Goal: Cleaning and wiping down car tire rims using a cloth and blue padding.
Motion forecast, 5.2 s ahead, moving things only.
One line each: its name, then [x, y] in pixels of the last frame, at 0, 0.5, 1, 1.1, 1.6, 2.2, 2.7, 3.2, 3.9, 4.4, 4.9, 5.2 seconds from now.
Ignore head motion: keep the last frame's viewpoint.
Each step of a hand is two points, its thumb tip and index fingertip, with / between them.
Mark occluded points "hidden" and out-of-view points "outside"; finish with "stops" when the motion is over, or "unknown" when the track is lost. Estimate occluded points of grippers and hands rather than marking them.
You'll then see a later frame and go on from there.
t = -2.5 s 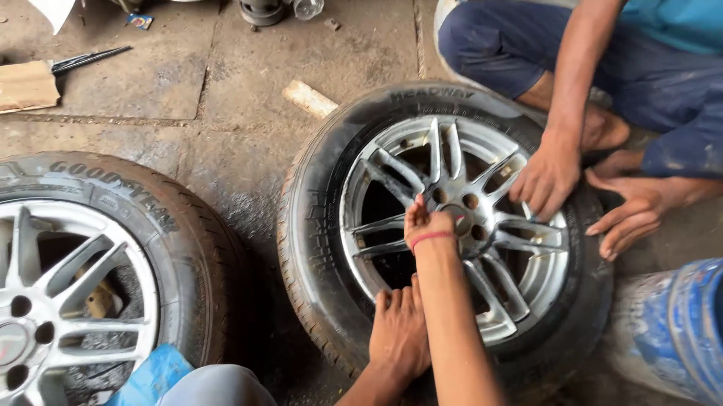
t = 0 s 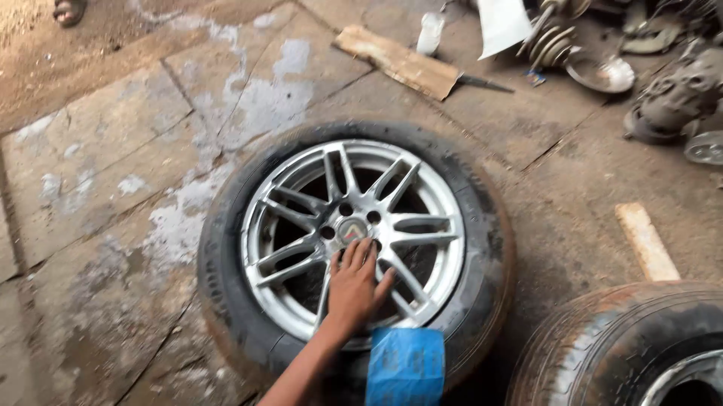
left hand: [406, 275]/[388, 247] [399, 272]/[382, 250] [351, 258]/[341, 248] [390, 256]/[381, 249] outside outside outside outside outside outside outside outside

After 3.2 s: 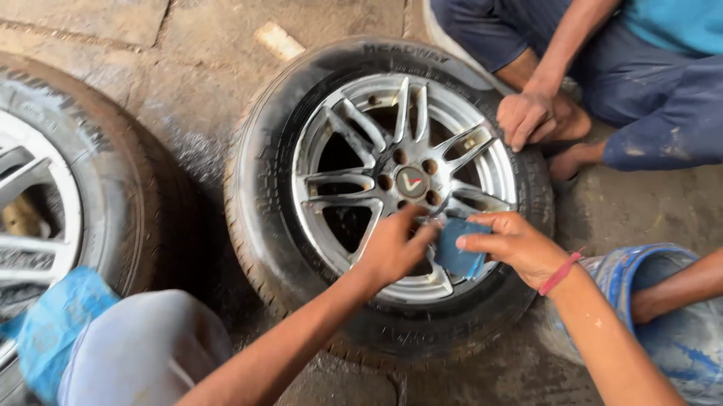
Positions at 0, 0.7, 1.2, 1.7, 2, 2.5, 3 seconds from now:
small blue sanding pad: [462, 247] [454, 227] [440, 228] [427, 268] [420, 269] [432, 269] [426, 274]
left hand: [427, 223]/[416, 214] [433, 223]/[429, 220] [420, 217]/[427, 220] [403, 231]/[375, 195] [402, 227]/[374, 192] [404, 230]/[377, 192] [405, 232]/[377, 195]
right hand: [462, 242]/[456, 234] [450, 232]/[441, 215] [441, 243]/[432, 222] [442, 274]/[441, 269] [452, 273]/[447, 270] [460, 291]/[439, 271] [445, 292]/[436, 281]

